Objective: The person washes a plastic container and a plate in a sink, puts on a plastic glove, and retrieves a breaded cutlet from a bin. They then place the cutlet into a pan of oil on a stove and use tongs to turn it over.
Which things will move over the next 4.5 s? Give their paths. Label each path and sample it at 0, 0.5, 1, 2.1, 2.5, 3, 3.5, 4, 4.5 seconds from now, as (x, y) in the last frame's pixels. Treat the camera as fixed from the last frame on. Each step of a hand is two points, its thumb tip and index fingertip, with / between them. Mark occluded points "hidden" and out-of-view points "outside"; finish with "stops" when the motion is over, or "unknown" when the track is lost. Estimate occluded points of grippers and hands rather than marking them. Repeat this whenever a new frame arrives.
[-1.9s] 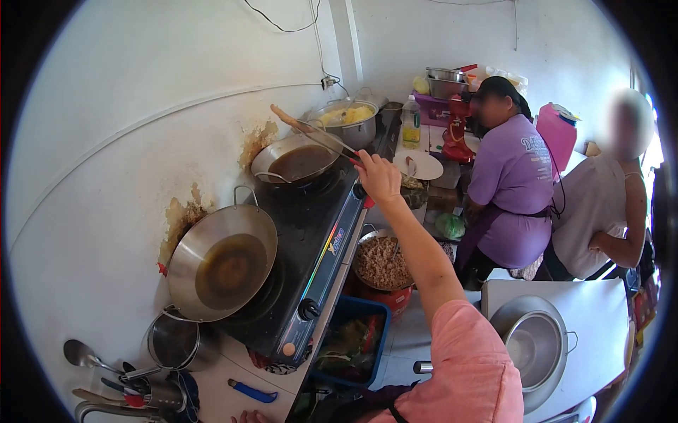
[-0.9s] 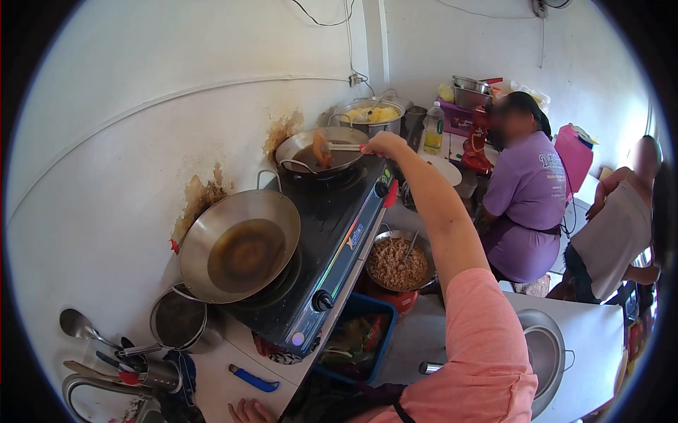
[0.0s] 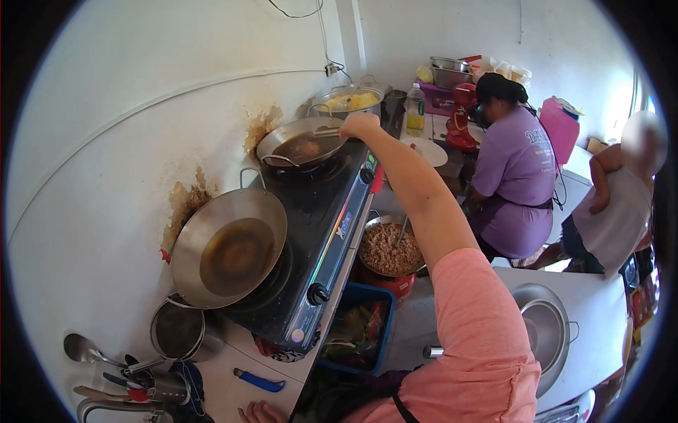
metal tongs with red handle: (331, 132) (327, 132) (322, 132) (211, 325) (185, 327) (187, 345) (193, 340) stops

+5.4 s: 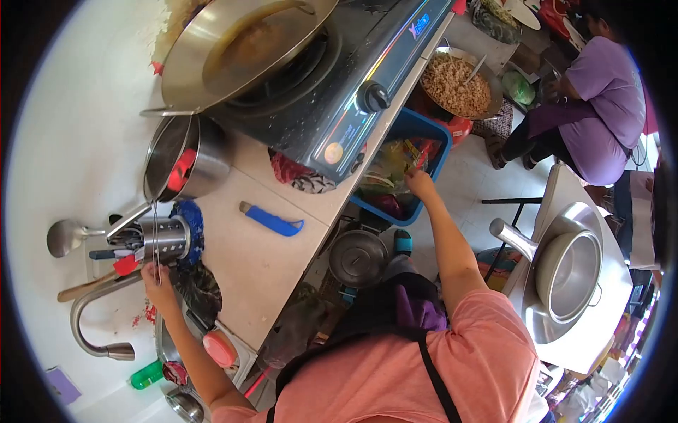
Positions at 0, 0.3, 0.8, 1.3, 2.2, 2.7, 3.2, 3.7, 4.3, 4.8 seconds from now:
clear plastic glove: hidden (395, 158) (398, 151) (409, 187) (400, 238) (406, 247) (416, 287) (425, 300) (413, 326) (442, 311)
left hand: (161, 266)/(155, 263) (145, 303)/(144, 297) (184, 325)/(175, 321) (422, 362)/(430, 345) (422, 347)/(426, 338) (435, 358)/(436, 343) (408, 307)/(416, 305) (414, 310)/(422, 301) (419, 299)/(422, 286) (436, 357)/(442, 342)
right hand: (404, 176)/(407, 175) (391, 174)/(394, 174) (402, 171)/(402, 158) (424, 214)/(425, 199) (409, 257)/(408, 241) (416, 264)/(416, 247) (399, 332)/(404, 321) (414, 330)/(420, 320) (407, 343)/(412, 336) (451, 334)/(468, 330)

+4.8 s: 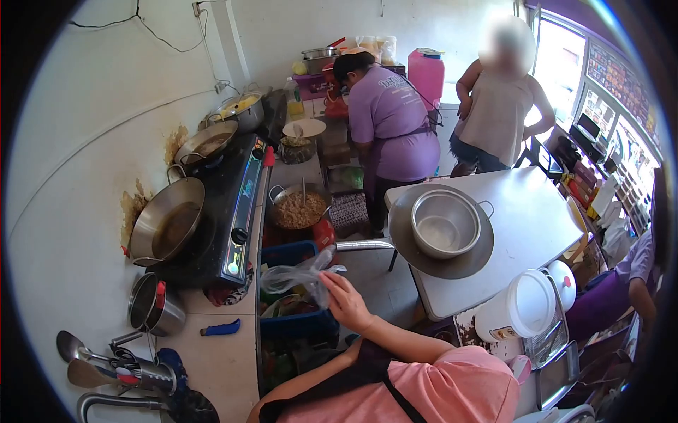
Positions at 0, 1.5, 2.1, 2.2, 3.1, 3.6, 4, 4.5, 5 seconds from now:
clear plastic glove: (300, 277) (289, 271) (289, 296) (293, 297) (335, 279) (310, 280) (287, 285) (295, 285) (277, 270)
left hand: (393, 347)/(394, 340) (298, 350)/(305, 346) (287, 362)/(287, 360) (290, 368)/(288, 365) (258, 290)/(220, 244) (276, 306)/(280, 299) (263, 307)/(274, 296) (289, 315)/(289, 303) (250, 287)/(269, 276)
right hand: (332, 294)/(322, 275) (318, 299)/(302, 281) (304, 307)/(299, 294) (309, 295)/(308, 284) (352, 272)/(351, 265) (344, 267)/(337, 254) (291, 312)/(289, 304) (292, 296)/(287, 290) (280, 329)/(270, 318)

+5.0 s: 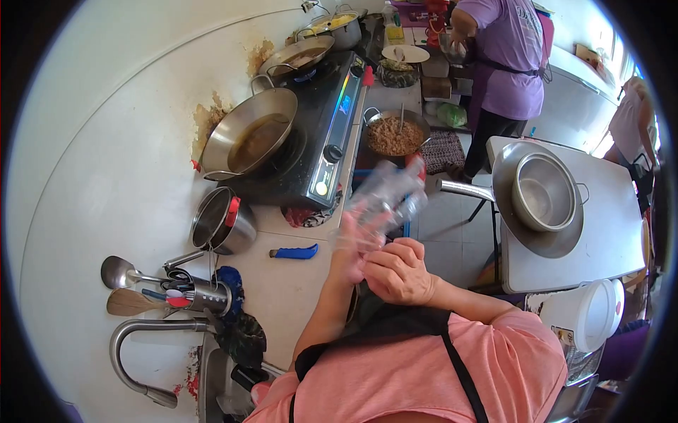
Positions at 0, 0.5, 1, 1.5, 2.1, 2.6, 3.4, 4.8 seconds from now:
clear plastic glove: (381, 201) (361, 206) (363, 208) (376, 228) (367, 194) (389, 205) (430, 205) (359, 249)
left hand: (343, 215)/(367, 204) (335, 225)/(359, 210) (334, 222)/(351, 195) (388, 245)/(395, 227) (332, 214)/(363, 195) (359, 223)/(366, 202) (406, 159)/(431, 149) (369, 231)/(366, 226)
right hand: (372, 271)/(367, 259) (375, 255)/(369, 247) (370, 263)/(375, 246) (398, 236)/(397, 228) (376, 259)/(382, 236) (396, 259)/(395, 251) (384, 293)/(387, 283) (409, 242)/(409, 245)

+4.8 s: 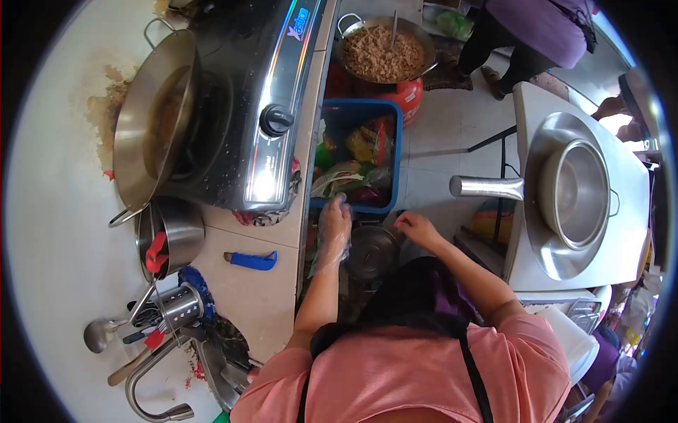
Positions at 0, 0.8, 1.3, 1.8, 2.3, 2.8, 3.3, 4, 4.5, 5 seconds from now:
clear plastic glove: (334, 231) (331, 196) (334, 193) (335, 188) (339, 190) (327, 164) (331, 172) (335, 176) stops
green and white food bag: (339, 178) (344, 173) (344, 173) (345, 173) (347, 172) (339, 153) (342, 156) stops
left hand: (346, 205)/(342, 196) (342, 177)/(343, 173) (349, 179)/(347, 175) (351, 176)/(350, 171) (352, 179)/(351, 173) (343, 155)/(342, 148) (347, 163)/(341, 157) (350, 166)/(349, 163) (347, 170)/(344, 159) (354, 163)/(345, 157)
right hand: (399, 225)/(398, 225) (417, 213)/(417, 213) (417, 221)/(416, 222) (421, 220)/(420, 221) (403, 205)/(404, 203) (352, 152)/(358, 147) (360, 147)/(357, 146) (362, 142)/(356, 141) (357, 143)/(351, 142) (349, 159)/(362, 154)

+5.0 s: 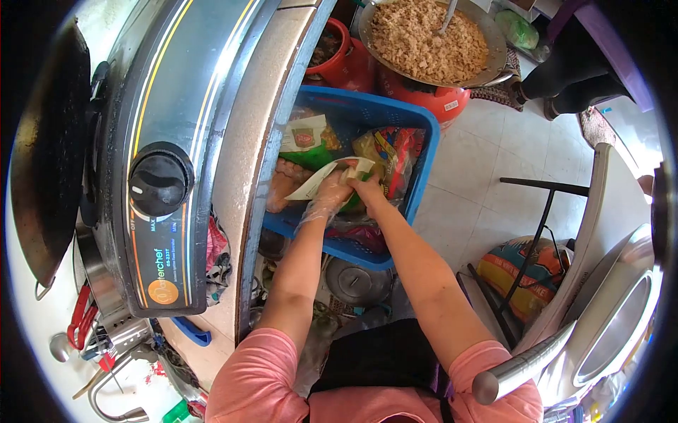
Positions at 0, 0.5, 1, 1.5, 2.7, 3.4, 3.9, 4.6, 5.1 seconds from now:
clear plastic glove: (328, 197) (320, 204) (318, 204) (321, 200) (315, 250) outside hidden hidden hidden
green and white food bag: (340, 179) (338, 188) (336, 187) (339, 189) hidden hidden hidden (335, 245) (335, 245)
breaded cutlet: hidden (344, 197) (343, 200) (343, 207) (343, 196) outside hidden hidden hidden
left hand: (356, 184)/(347, 170) (346, 187)/(347, 175) (343, 187)/(339, 181) (342, 176)/(343, 176) (332, 202)/(330, 181) outside/(336, 302) unknown
right hand: (351, 178)/(370, 171) (350, 177)/(351, 172) (346, 180)/(353, 168) (340, 186)/(355, 180) (362, 184)/(370, 182) (372, 232)/(373, 216) (406, 290)/(407, 274) (448, 300)/(450, 288) (464, 285)/(464, 281)

